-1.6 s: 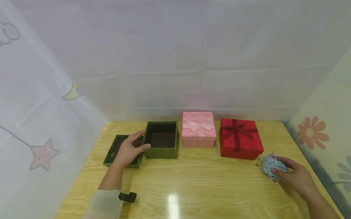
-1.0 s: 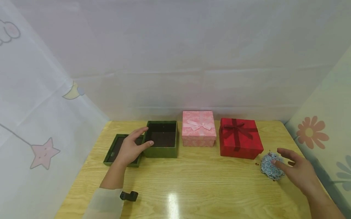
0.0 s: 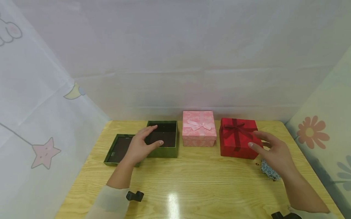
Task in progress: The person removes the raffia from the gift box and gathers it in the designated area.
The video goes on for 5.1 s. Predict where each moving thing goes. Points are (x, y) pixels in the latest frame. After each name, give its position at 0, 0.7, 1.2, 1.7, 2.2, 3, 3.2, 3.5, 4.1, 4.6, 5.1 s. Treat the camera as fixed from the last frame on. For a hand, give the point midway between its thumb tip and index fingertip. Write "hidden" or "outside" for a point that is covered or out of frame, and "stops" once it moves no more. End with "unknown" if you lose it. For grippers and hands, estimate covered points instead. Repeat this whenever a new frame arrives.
left hand: (155, 133) (163, 133) (169, 132) (174, 132) (178, 131) (183, 133) (183, 133) (183, 133) (185, 132) (183, 129) (180, 123)
right hand: (248, 138) (228, 133) (217, 133) (212, 132) (208, 131) (207, 133) (206, 133) (206, 133) (208, 133) (210, 128) (212, 124)

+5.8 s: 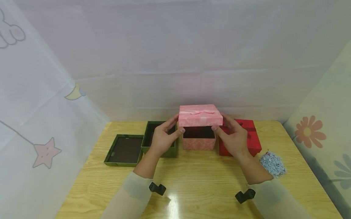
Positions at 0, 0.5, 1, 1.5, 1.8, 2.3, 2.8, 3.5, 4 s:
pink gift box lid with bow: (200, 116) (200, 115) (200, 116) (198, 119) (197, 121) (194, 123) (191, 126) (186, 132) (182, 137)
left hand: (176, 122) (175, 122) (174, 122) (173, 123) (173, 124) (171, 127) (169, 132) (164, 138) (160, 144)
right hand: (213, 121) (213, 121) (214, 123) (212, 124) (211, 124) (208, 129) (204, 134) (199, 140) (195, 146)

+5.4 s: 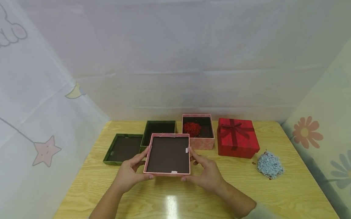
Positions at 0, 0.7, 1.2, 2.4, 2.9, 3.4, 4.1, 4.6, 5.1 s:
pink gift box lid with bow: (168, 155) (159, 166) (156, 169) (155, 172) (155, 173) stops
left hand: (147, 162) (138, 172) (135, 175) (135, 179) (135, 180) (134, 178) (138, 168) (145, 161) (153, 152)
right hand: (181, 164) (174, 175) (170, 177) (167, 180) (167, 179) (168, 178) (174, 169) (183, 162) (190, 152)

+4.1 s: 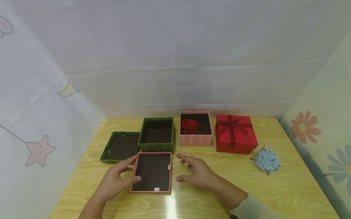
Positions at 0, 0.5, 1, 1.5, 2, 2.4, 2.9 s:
left hand: (135, 166) (142, 159) (150, 150) (160, 136) (168, 129) (173, 128) (178, 127)
right hand: (172, 166) (181, 159) (188, 149) (192, 140) (194, 131) (192, 127) (190, 124)

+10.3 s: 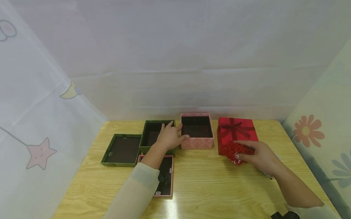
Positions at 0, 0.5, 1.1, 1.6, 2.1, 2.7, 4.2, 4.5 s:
red raffia bunch: (236, 153) (243, 162) (251, 171) (259, 176) (263, 178) stops
right hand: (230, 148) (238, 158) (244, 168) (252, 174) (256, 176) (259, 174) (250, 145) (247, 143)

